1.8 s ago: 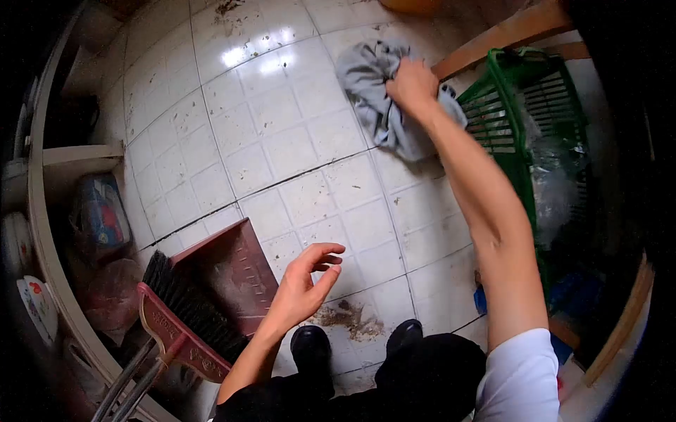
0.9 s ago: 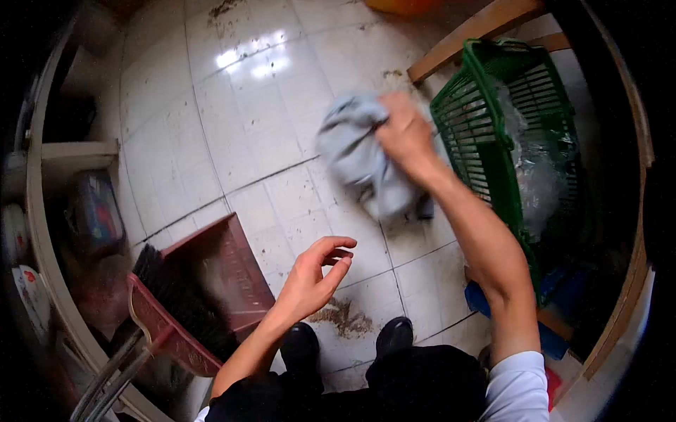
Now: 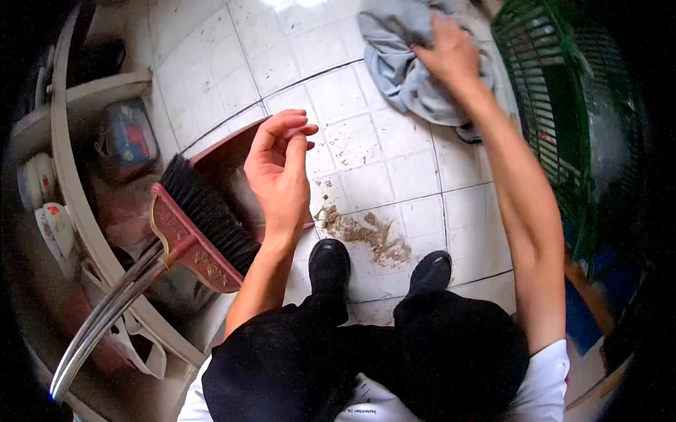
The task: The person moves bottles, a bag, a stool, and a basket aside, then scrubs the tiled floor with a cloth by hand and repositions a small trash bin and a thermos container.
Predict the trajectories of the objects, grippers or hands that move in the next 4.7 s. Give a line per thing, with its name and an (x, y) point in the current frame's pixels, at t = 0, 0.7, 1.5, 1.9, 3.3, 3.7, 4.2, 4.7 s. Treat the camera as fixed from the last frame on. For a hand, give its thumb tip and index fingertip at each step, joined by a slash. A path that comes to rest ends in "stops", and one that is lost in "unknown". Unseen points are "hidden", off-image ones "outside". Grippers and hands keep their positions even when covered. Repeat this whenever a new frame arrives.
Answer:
light blue-gray cloth: (414, 65) (429, 37) outside outside outside outside hidden outside
left hand: (301, 132)/(303, 119) (309, 106)/(315, 94) outside outside unknown
right hand: (434, 45)/(426, 20) (443, 55)/(443, 22) outside outside outside outside unknown

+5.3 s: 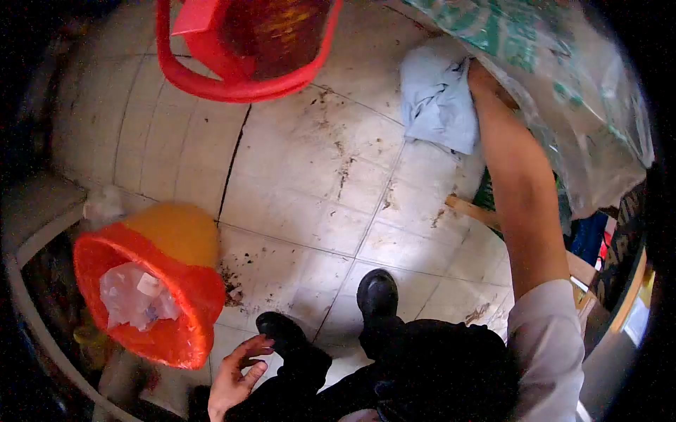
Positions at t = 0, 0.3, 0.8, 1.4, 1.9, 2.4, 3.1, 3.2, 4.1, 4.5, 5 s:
light blue-gray cloth: (438, 97) (417, 93) (424, 87) (411, 98) (392, 94) (409, 102) (359, 54) (361, 49) (389, 112) (421, 123) (399, 130)
left hand: (269, 363)/(263, 336) (266, 362)/(262, 334) (265, 360)/(258, 333) (268, 348)/(265, 325) (260, 346)/(257, 323) (259, 347)/(255, 325) (253, 352)/(248, 331) (253, 351)/(248, 328) (266, 348)/(262, 324) (290, 351)/(286, 324) (338, 383)/(350, 332)
right hand: (470, 54)/(476, 49) (444, 51)/(448, 50) (449, 54)/(458, 52) (423, 35)/(433, 36) (388, 39)/(388, 32) (384, 61)/(396, 41) (337, 8)/outside (343, 11)/outside (370, 80)/(373, 58) (428, 119)/(430, 90) (400, 146)/(399, 121)

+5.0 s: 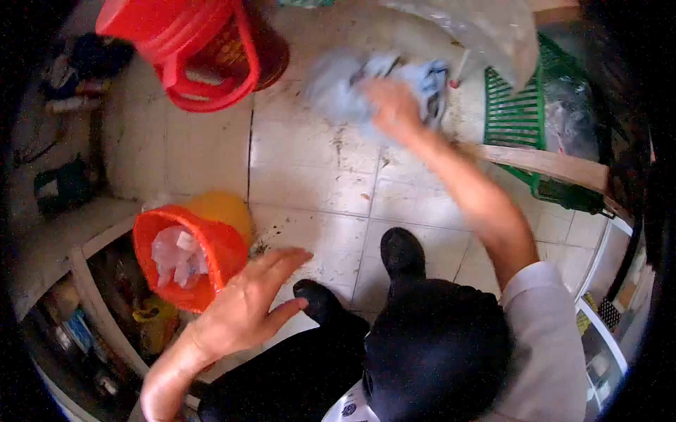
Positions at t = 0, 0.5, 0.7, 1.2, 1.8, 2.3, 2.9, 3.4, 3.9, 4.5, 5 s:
light blue-gray cloth: (370, 93) (384, 92) (382, 56) (402, 46) (353, 191) (372, 96) (348, 181) (355, 160) (358, 162) (374, 68) (249, 38)
red thermos: (201, 51) (201, 51) (201, 51) (201, 51) (201, 51) (201, 51) (201, 51) (185, 35) (126, 116) (106, 164) (95, 162)
left hand: (304, 301)/(309, 249) (336, 85)/(341, 58) (344, 53)/(344, 25) (355, 6)/outside (317, 182)/(320, 180) (338, 118)/(344, 101) (304, 184)/(300, 176) (183, 47)/(196, 58) (101, 160)/(127, 153) (101, 192)/(113, 195) (97, 188)/(112, 197)
right hand: (377, 106)/(366, 85) (392, 94)/(393, 62) (400, 49)/(407, 29) (402, 30)/(410, 14) (383, 191)/(371, 163) (398, 111)/(393, 79) (386, 191)/(378, 154) (372, 181)/(375, 133) (377, 174)/(377, 137) (387, 63)/(412, 42) (244, 34)/(237, 9)

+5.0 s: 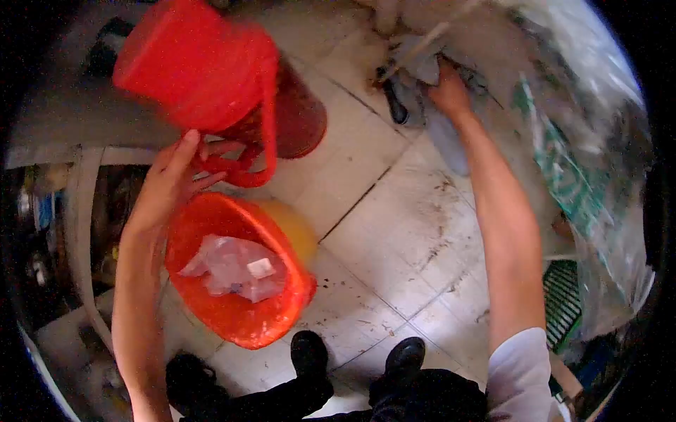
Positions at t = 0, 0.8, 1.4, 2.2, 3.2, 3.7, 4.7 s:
light blue-gray cloth: (431, 95) (429, 208) (424, 86) (423, 77) (411, 74) (416, 79) (436, 109)
red thermos: (222, 93) (237, 97) (252, 120) (226, 87) (224, 87) (226, 80) (233, 74)
left hand: (194, 125)/(205, 153) (204, 127)/(230, 129) (207, 122)/(222, 148) (205, 128)/(218, 148) (207, 136)/(222, 153) (205, 125)/(223, 144) (208, 116)/(218, 146)
right hand: (431, 88)/(443, 59) (465, 191)/(465, 168) (412, 78)/(421, 48) (392, 52)/(396, 30) (379, 34)/(399, 23) (386, 34)/(399, 23) (415, 64)/(427, 48)

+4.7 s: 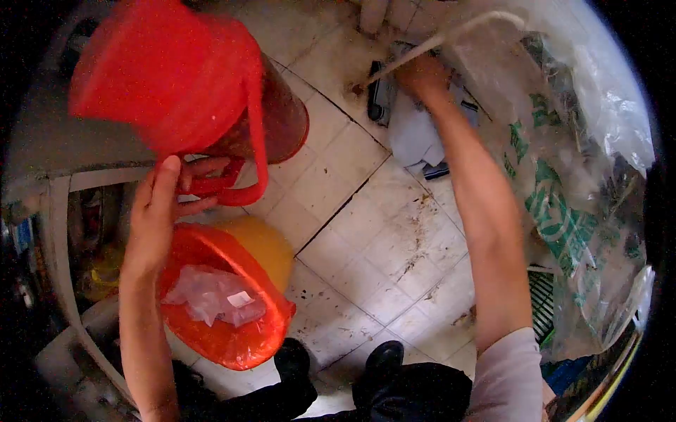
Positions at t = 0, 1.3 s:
light blue-gray cloth: (417, 116) (383, 102)
right hand: (398, 68)/(412, 50) (355, 48)/(364, 29)

